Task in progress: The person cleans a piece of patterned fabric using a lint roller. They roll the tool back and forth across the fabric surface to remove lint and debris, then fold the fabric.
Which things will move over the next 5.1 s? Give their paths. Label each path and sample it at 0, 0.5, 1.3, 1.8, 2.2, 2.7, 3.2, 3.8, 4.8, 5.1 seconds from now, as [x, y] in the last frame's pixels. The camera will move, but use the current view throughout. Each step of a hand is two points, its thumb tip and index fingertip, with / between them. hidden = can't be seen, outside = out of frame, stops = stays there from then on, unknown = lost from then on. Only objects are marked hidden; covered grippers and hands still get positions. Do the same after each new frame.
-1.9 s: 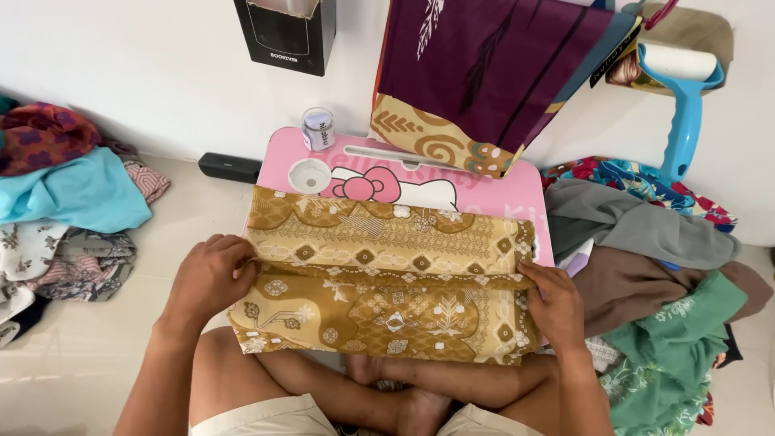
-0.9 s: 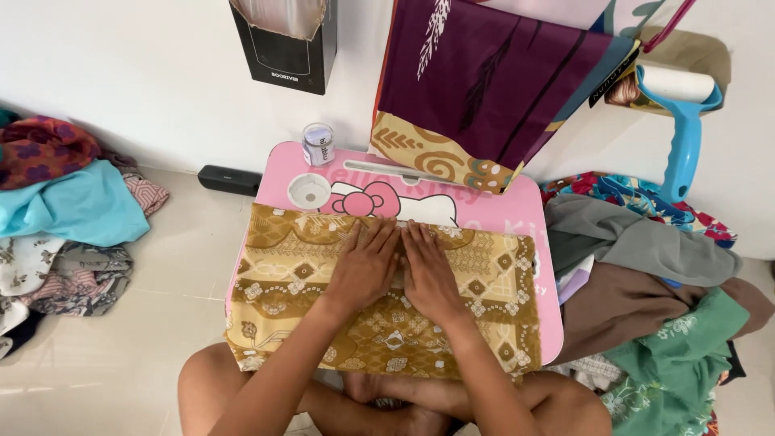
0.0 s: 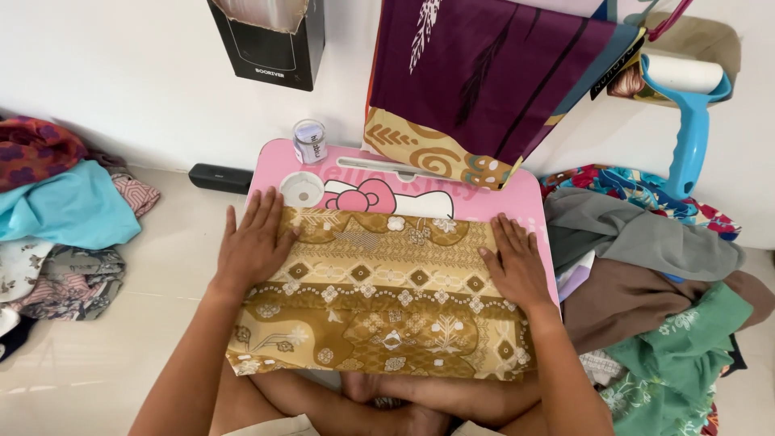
gold patterned fabric: [385, 293] [381, 292] [385, 294] [385, 297] [385, 293] [386, 296] [385, 286] [381, 291] [384, 300] [384, 310]
left hand: [299, 230]/[281, 198] [266, 218]/[245, 195] [240, 273]/[231, 283] [237, 271]/[228, 266] [239, 283]/[230, 272] [257, 259]/[252, 252] [381, 248]/[369, 217] [280, 223]/[245, 198] [231, 387]/[219, 368] [213, 394]/[220, 379]
right hand: [479, 250]/[493, 221] [516, 247]/[524, 219] [521, 312]/[514, 292] [547, 277]/[535, 267] [527, 298]/[520, 289] [521, 300]/[506, 283] [408, 250]/[417, 220] [489, 250]/[518, 224] [527, 391]/[550, 361] [549, 403]/[549, 403]

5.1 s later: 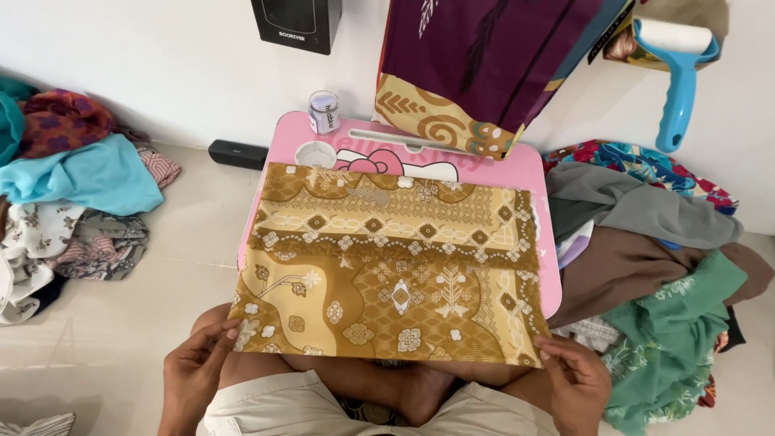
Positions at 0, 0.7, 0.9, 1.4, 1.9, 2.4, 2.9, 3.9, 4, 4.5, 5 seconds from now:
gold patterned fabric: [390, 264] [394, 270] [393, 268] [394, 234] [394, 231] [397, 231] [392, 224] stops
left hand: [232, 334]/[237, 323] [219, 341]/[228, 324] [211, 325]/[221, 307] [270, 187]/[268, 192] [269, 172]/[270, 184] [274, 207]/[258, 192] [266, 222]/[244, 197] [392, 283]/[386, 250] [395, 287]/[387, 246] [396, 283]/[386, 247] [404, 258]/[397, 224]
right hand: [544, 351]/[544, 350] [557, 355]/[552, 349] [567, 344]/[568, 335] [518, 207]/[521, 199] [519, 205]/[521, 204] [519, 215]/[531, 194] [526, 232]/[546, 211] [394, 290]/[403, 252] [395, 289]/[403, 250] [483, 272]/[495, 244] [406, 209]/[411, 188]

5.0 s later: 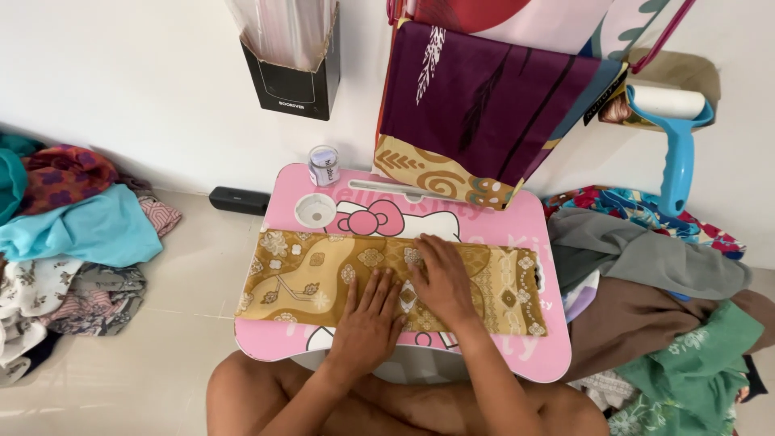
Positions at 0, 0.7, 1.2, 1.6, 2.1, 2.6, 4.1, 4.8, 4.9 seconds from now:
left hand: [408, 317]/[399, 280] [402, 316]/[398, 277] [411, 312]/[399, 275] [413, 309]/[401, 272] [411, 312]/[400, 272] [409, 298]/[395, 269] [405, 317]/[401, 277] [295, 295]/[277, 260] [297, 295]/[277, 265]
right hand: [409, 263]/[414, 240] [397, 294]/[395, 276] [418, 263]/[419, 240] [418, 243]/[419, 246] [403, 297]/[399, 266] [452, 278]/[456, 246] [408, 332]/[414, 291] [487, 299]/[498, 264] [486, 302]/[499, 268]

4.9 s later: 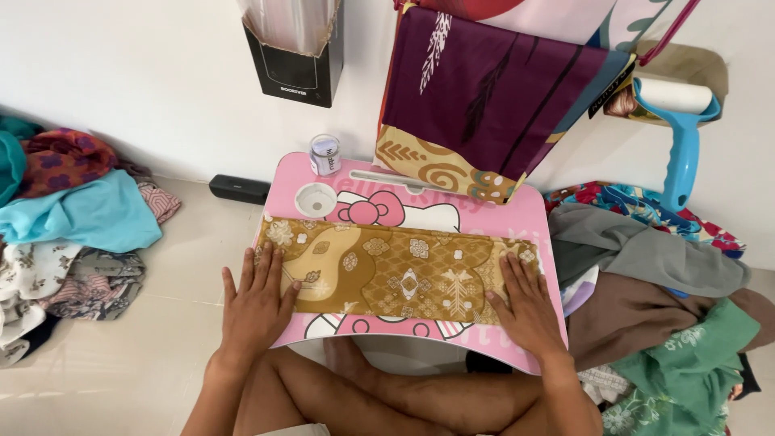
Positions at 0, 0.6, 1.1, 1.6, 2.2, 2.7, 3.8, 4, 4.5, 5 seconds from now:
gold patterned fabric: [398, 270] [393, 275] [392, 274] [393, 276] [411, 249] [392, 272] stops
blue lint roller: [682, 126] [682, 126] [682, 126] [682, 126] [678, 118] [528, 207] [439, 287] [475, 298] [474, 274] [526, 262]
left hand: [299, 283]/[279, 252] [418, 280]/[414, 249] [415, 278]/[402, 241] [411, 276]/[403, 237] [396, 250]/[400, 235] [406, 270]/[400, 234] [398, 271]/[397, 239] stops
right hand: [487, 294]/[501, 260] [441, 255]/[442, 235] [431, 280]/[430, 257] [506, 278]/[524, 249] [663, 144]/[702, 129] [554, 232]/[554, 207] [467, 295]/[449, 279] [504, 310]/[486, 291] [499, 284]/[486, 266] [551, 270]/[537, 251]

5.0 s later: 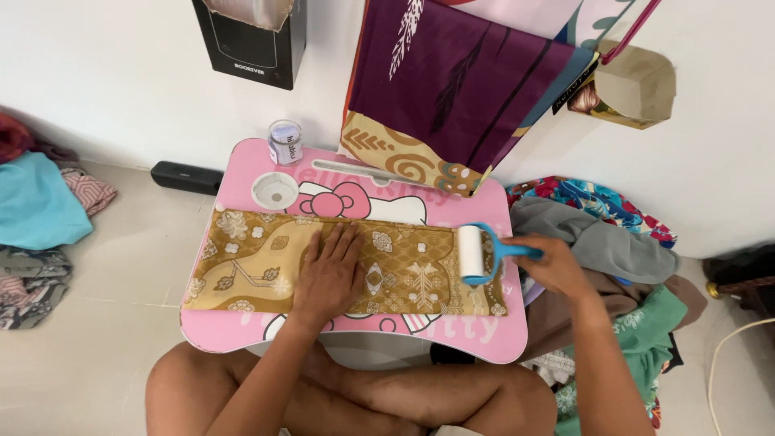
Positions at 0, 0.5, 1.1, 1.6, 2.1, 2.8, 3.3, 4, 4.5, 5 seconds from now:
blue lint roller: [490, 253] [401, 247] [481, 253] [466, 298] [405, 293] [477, 280] [452, 245] [394, 248] [505, 250] [419, 252]
right hand: [514, 260]/[501, 242] [433, 250]/[417, 236] [505, 265]/[494, 246] [491, 306]/[477, 291] [433, 298]/[418, 286] [503, 290]/[490, 273] [481, 248]/[462, 237] [422, 248]/[406, 239] [529, 258]/[517, 242] [445, 254]/[425, 242]

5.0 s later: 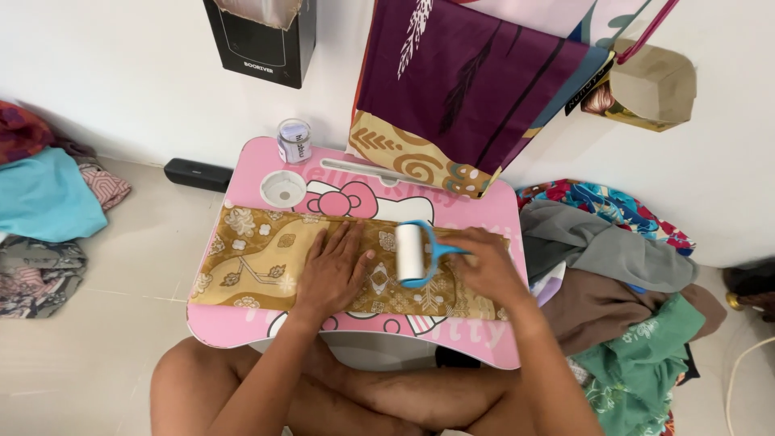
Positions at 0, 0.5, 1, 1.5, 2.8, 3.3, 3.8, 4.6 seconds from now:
gold patterned fabric: [356, 265] [352, 263] [354, 266] [351, 263] [362, 259] [356, 262] [371, 271] [355, 267]
blue lint roller: [426, 252] [465, 270] [515, 300] [393, 253] [257, 284] [326, 266] [227, 230] [328, 252]
left hand: [374, 253]/[362, 225] [374, 255]/[362, 226] [377, 259]/[367, 227] [449, 300]/[438, 264] [447, 301]/[438, 256] [364, 285]/[351, 263] [456, 297]/[454, 284] [302, 251]/[294, 224]
right hand: [453, 254]/[433, 242] [493, 280]/[477, 264] [541, 314]/[529, 294] [424, 262]/[407, 242] [287, 290]/[269, 276] [354, 277]/[334, 260] [263, 240]/[241, 226] [359, 249]/[341, 238]

